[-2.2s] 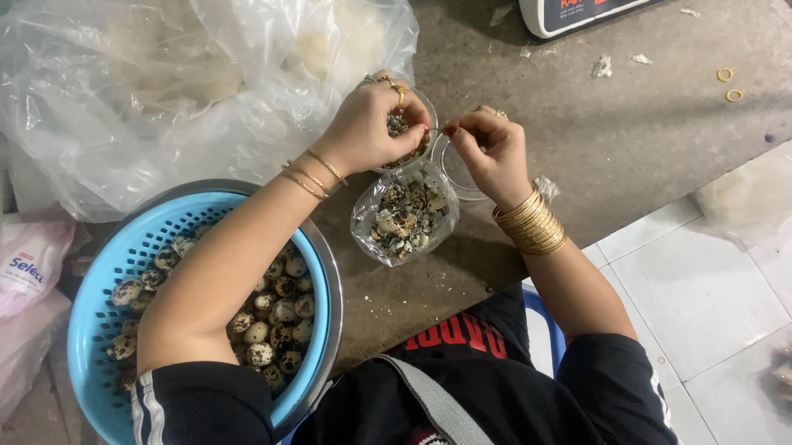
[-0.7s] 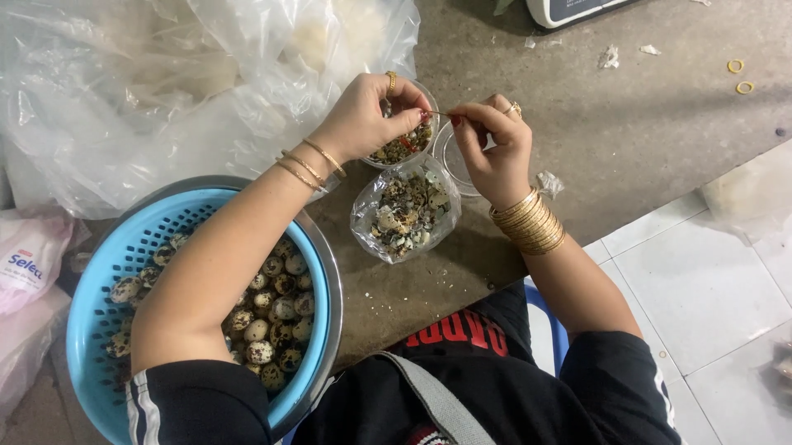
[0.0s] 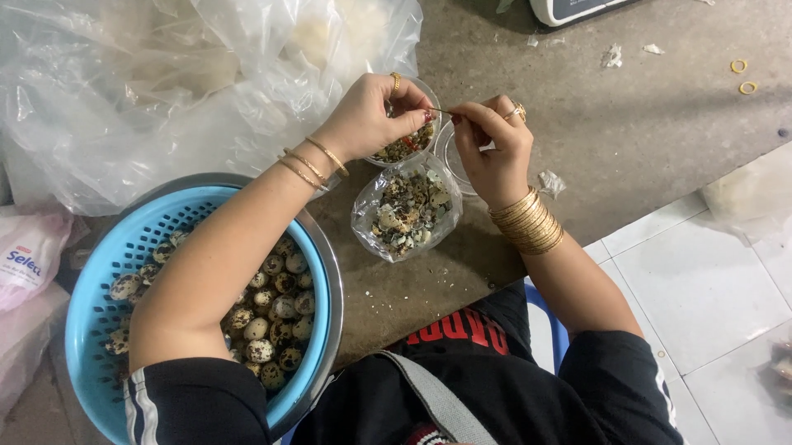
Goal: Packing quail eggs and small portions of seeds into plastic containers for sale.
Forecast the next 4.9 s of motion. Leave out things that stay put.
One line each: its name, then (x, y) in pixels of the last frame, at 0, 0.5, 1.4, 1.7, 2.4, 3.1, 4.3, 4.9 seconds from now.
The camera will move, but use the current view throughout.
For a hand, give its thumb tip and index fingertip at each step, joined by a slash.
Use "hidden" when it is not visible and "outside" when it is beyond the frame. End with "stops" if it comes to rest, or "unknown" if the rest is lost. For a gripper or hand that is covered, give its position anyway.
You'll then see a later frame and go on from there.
thin wooden pick: (443, 111) (443, 110) (443, 115) (442, 115) (443, 116) (460, 100) (453, 104) (448, 110)
left hand: (429, 116)/(431, 114) (427, 116)/(431, 117) (427, 116)/(431, 115) (428, 118)/(432, 117) (431, 120)/(433, 120) (490, 354)/(492, 368) (399, 105)/(389, 122) (391, 107)/(381, 118)
right hand: (460, 115)/(453, 109) (460, 116)/(453, 109) (459, 118)/(451, 113) (458, 118)/(450, 112) (453, 118)/(447, 116) (476, 106)/(467, 105) (469, 109)/(462, 109) (463, 114)/(457, 111)

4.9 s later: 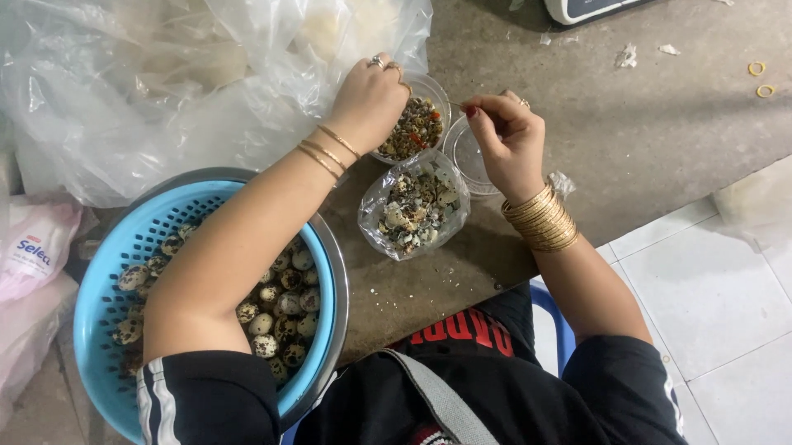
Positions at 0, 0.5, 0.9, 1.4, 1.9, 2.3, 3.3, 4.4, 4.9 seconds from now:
left hand: (398, 101)/(388, 111) (394, 93)/(393, 112) (429, 107)/(428, 105) (433, 108)/(430, 108) (442, 112)/(441, 105) (441, 108)/(447, 103) (448, 108)/(450, 104) stops

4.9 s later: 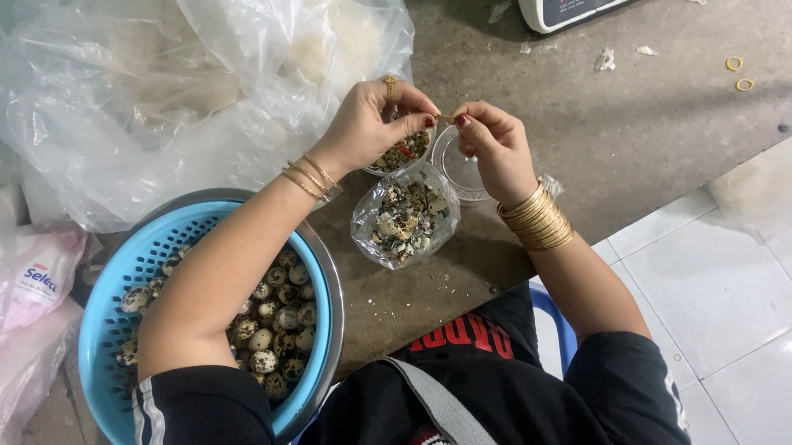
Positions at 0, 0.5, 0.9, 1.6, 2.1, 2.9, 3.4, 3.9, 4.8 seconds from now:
thin wooden pick: (447, 117) (443, 125) (446, 122) (457, 127) (451, 120) (455, 118) (465, 118) (478, 108) (482, 102)
left hand: (434, 120)/(437, 114) (432, 128)/(431, 121) (436, 125)/(438, 120) (426, 121)/(429, 122) (430, 119)/(434, 112) (450, 118)/(454, 113) (452, 115)/(454, 113) outside (483, 315)/(493, 316)
right hand: (461, 120)/(453, 122) (460, 125)/(453, 122) (459, 124)/(451, 124) (466, 130)/(466, 120) (463, 127)/(450, 116) (465, 126)/(457, 115) (477, 120)/(469, 116) (487, 114)/(478, 110) (493, 108)/(484, 104)

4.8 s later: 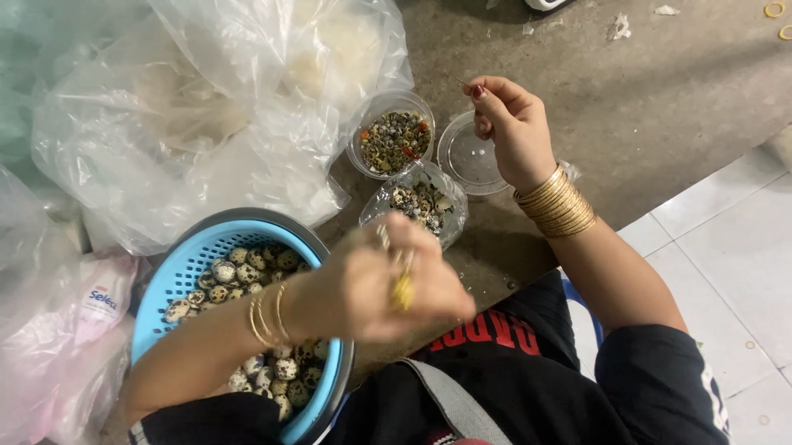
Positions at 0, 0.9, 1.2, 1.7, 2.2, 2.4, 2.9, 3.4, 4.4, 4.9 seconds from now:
thin wooden pick: (465, 87) (455, 89) (457, 94) (442, 100) (416, 128) (417, 127) (416, 132) (417, 134) (432, 121) (425, 133)
left hand: (450, 300)/(464, 301) (381, 107)/(390, 127) (385, 102)/(389, 127) (407, 122)/(403, 127) (396, 135)/(397, 132) (396, 136)/(398, 131) (398, 136)/(401, 133) (400, 133)/(401, 133) (407, 160)/(405, 161) (390, 130)/(388, 126)
right hand: (477, 91)/(468, 88) (469, 95)/(461, 93) (469, 96)/(460, 94) (457, 102)/(449, 100) (435, 126)/(425, 124) (437, 125)/(425, 122) (437, 128)/(424, 127) (434, 130)/(424, 129) (445, 120)/(441, 125) (433, 129)/(428, 130)

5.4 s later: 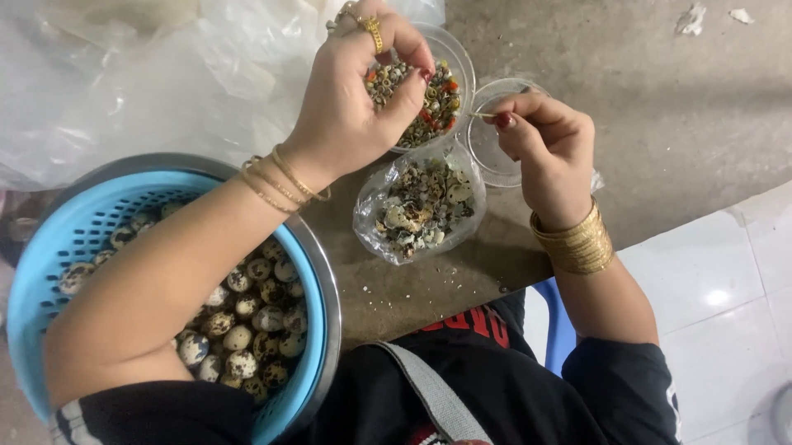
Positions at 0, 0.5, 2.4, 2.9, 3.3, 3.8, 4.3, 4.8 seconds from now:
thin wooden pick: hidden hidden hidden hidden hidden hidden (517, 5) (506, 49)
left hand: (419, 73)/(421, 76) (449, 4)/outside outside outside outside outside (458, 29)/(444, 46) (421, 79)/(415, 81)
right hand: (503, 115)/(493, 114) (516, 135)/(508, 145) outside unknown

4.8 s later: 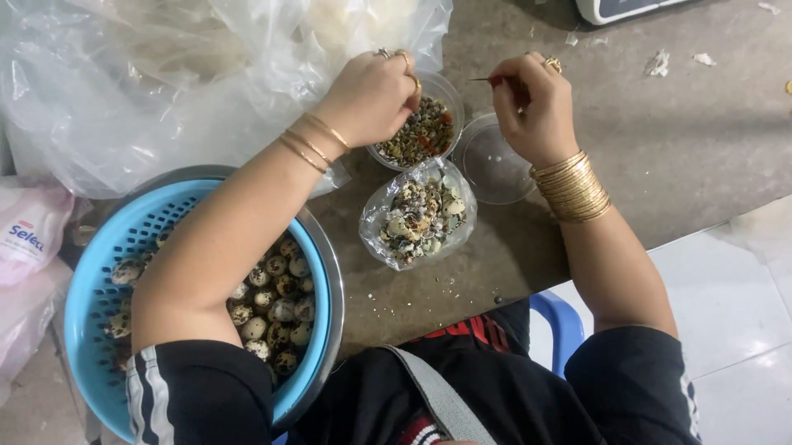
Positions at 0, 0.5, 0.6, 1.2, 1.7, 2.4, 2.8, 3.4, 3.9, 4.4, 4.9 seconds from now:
thin wooden pick: (481, 79) (476, 85) (475, 86) (457, 105) (451, 110) (447, 113) (457, 104) (477, 107) (462, 115) (453, 108) (463, 102)
left hand: (415, 107)/(411, 109) (394, 99)/(398, 115) (395, 101)/(400, 117) (421, 103)/(420, 104) (427, 106)/(428, 107) (432, 100)/(429, 105) (430, 89)/(436, 86) (429, 183)/(419, 188) (430, 109)/(426, 103) (437, 95)/(433, 95) (445, 94)/(448, 94)
right hand: (503, 82)/(494, 82) (501, 88)/(489, 87) (500, 89)/(487, 88) (479, 103)/(468, 104) (471, 107)/(460, 106) (469, 113)/(457, 109) (470, 103)/(464, 107) (488, 100)/(479, 103) (475, 105)/(472, 108) (468, 108)/(463, 109) (480, 100)/(475, 103)

